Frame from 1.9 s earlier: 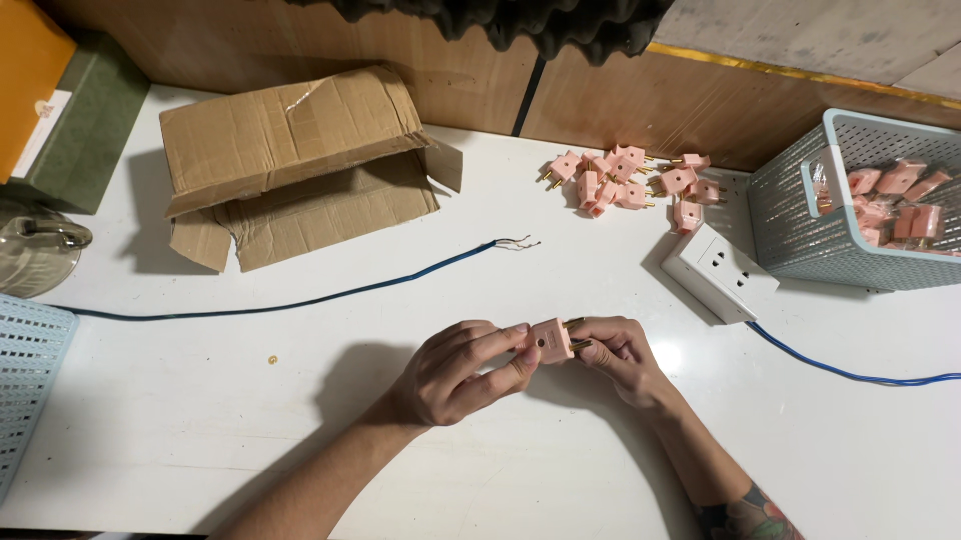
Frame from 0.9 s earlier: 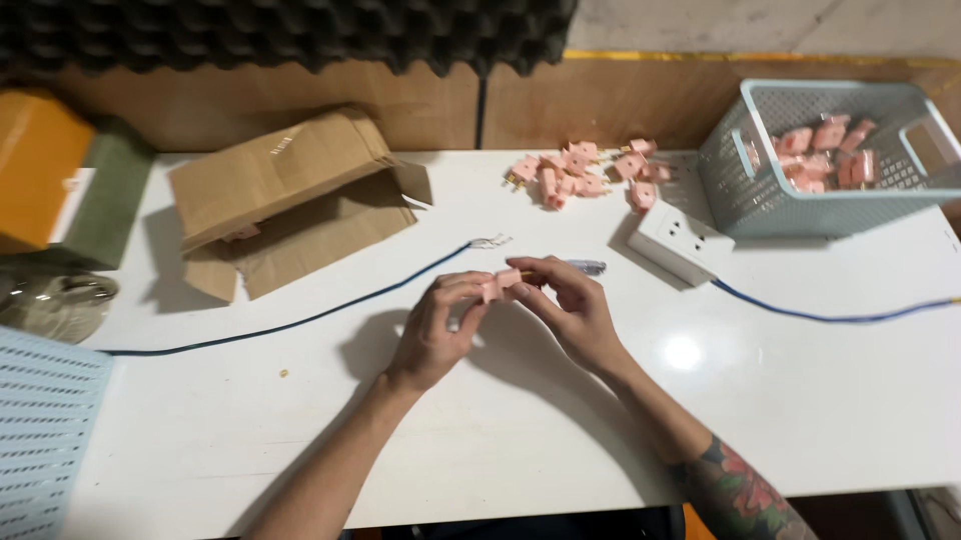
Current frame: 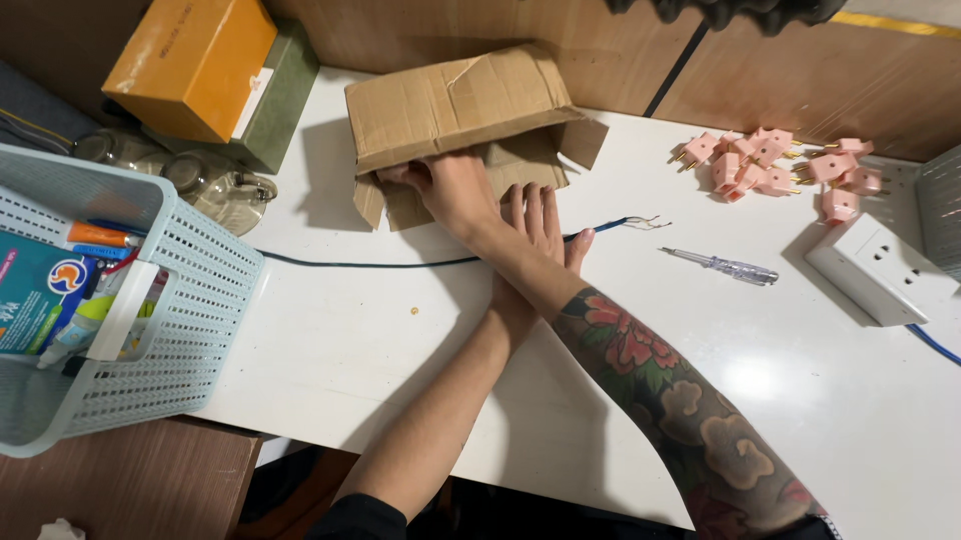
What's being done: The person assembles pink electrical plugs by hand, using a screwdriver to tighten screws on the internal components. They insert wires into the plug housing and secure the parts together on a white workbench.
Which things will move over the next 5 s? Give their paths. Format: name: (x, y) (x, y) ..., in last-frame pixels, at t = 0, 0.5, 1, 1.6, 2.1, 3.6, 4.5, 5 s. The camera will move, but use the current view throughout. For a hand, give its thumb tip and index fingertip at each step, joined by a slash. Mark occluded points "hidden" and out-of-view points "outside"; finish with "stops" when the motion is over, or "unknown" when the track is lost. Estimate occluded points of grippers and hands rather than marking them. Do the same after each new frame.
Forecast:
pink two-pin plug: (422, 185) (412, 176) (402, 167) stops
clear-handled screwdriver: (724, 267) (724, 267) (724, 267) (724, 267) (724, 267) (735, 279) (774, 324) (747, 322)
pink two-pin plug: (743, 180) (743, 180) (743, 180) (743, 180) (774, 185) (700, 325) (693, 329) (695, 331)
left hand: (595, 232)/(549, 190) (589, 239)/(553, 191) (611, 247)/(587, 208) (762, 231)/(758, 194) (787, 201)/(778, 184) (705, 335)/(710, 310) (711, 345)/(694, 319) (719, 346)/(692, 321)
right hand: (395, 173)/(399, 161) (386, 168)/(400, 159) (637, 331)/(624, 315) (749, 374)/(714, 356) (735, 374)/(711, 357) (756, 293)/(767, 278) (791, 328)/(797, 280) (741, 331)/(761, 285)

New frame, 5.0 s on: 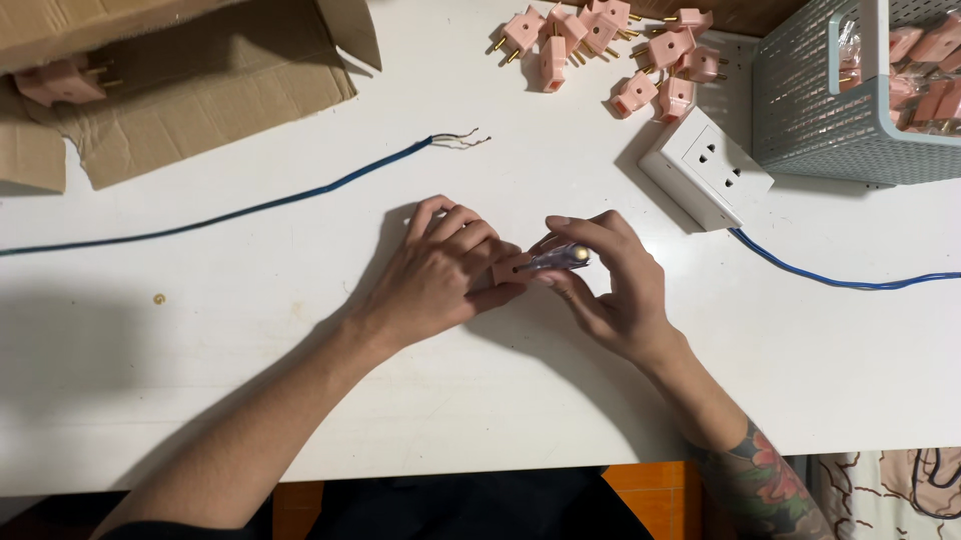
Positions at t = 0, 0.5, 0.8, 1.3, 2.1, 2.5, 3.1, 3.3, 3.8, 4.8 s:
clear-handled screwdriver: (553, 260) (560, 266) (562, 270) (563, 272) (552, 266) (553, 263) (560, 266) (558, 271) (560, 274) (609, 186)
pink two-pin plug: (510, 270) (511, 270) (511, 268) (510, 269) (513, 267) (514, 267) (518, 268) (519, 268) (520, 263) (504, 232)
left hand: (530, 286)/(503, 261) (529, 281)/(497, 263) (529, 280)/(501, 259) (527, 282)/(510, 255) (528, 285)/(517, 254) (526, 286)/(513, 258) (529, 285)/(517, 263) (525, 285)/(523, 258) (526, 282)/(526, 252) (490, 239)/(503, 197)
right hand: (542, 273)/(556, 220) (568, 273)/(571, 240) (573, 273)/(567, 249) (574, 265)/(566, 246) (563, 275)/(555, 244) (560, 280)/(567, 233) (577, 275)/(578, 242) (564, 282)/(568, 252) (564, 287)/(580, 261) (650, 199)/(674, 192)

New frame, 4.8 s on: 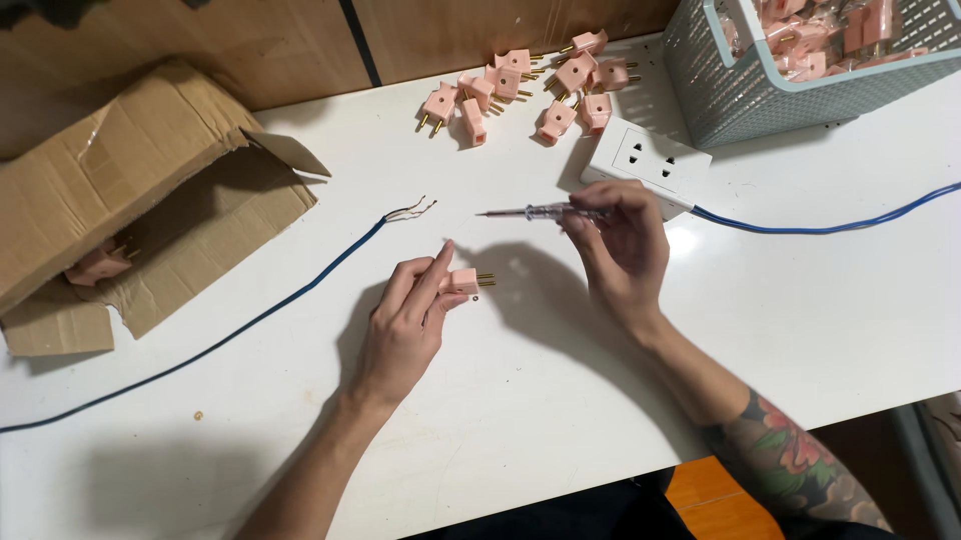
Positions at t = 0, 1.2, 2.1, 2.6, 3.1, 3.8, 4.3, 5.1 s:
clear-handled screwdriver: (544, 212) (511, 274) (563, 209) (587, 199) (592, 205) (511, 298) (536, 293) (554, 262)
pink two-pin plug: (463, 280) (405, 247) (446, 279) (490, 316) (491, 317) (492, 309) (492, 309) (484, 314)
left hand: (454, 289)/(450, 251) (416, 266)/(390, 242) (457, 300)/(439, 250) (485, 324)/(475, 289) (453, 295)/(451, 273) (487, 333)/(491, 296) (508, 328)/(493, 287) (475, 326)/(479, 303)
right hand: (573, 216)/(591, 203) (530, 277)/(527, 261) (566, 218)/(570, 193) (593, 188)/(592, 175) (599, 198)/(598, 181) (480, 337)/(517, 296) (495, 310)/(517, 297) (533, 274)/(528, 247)

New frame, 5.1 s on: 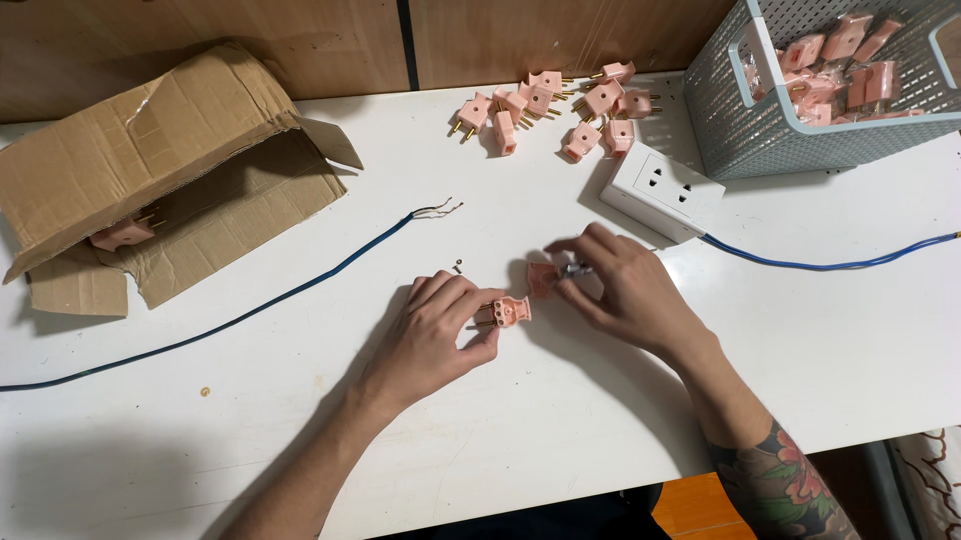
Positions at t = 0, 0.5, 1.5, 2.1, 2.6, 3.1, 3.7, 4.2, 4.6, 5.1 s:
clear-handled screwdriver: (575, 270) (597, 257) (565, 299) (538, 314) (533, 319) (525, 319) (526, 319) (535, 323) stops
pink two-pin plug: (508, 312) (519, 310) (494, 326) (494, 322) (495, 324) (503, 326) (500, 326) (504, 332) (504, 329) (504, 323)
pink plug cover half: (542, 279) (553, 260) stops
left hand: (494, 324)/(501, 302) (485, 330)/(506, 297) (507, 356)/(502, 305) (508, 334)/(497, 315) (502, 331)/(488, 327) (521, 340)/(512, 321) (512, 335)/(503, 320) (510, 345)/(502, 328) (513, 342)/(508, 323) (513, 336)/(506, 317)
right hand: (555, 280)/(551, 254) (578, 259)/(566, 228) (558, 313)/(559, 267) (542, 324)/(548, 295) (535, 334)/(540, 299) (540, 319)/(537, 297) (542, 322)/(527, 320) (537, 335)/(529, 328) (548, 335)/(528, 311) (546, 329)/(533, 305)

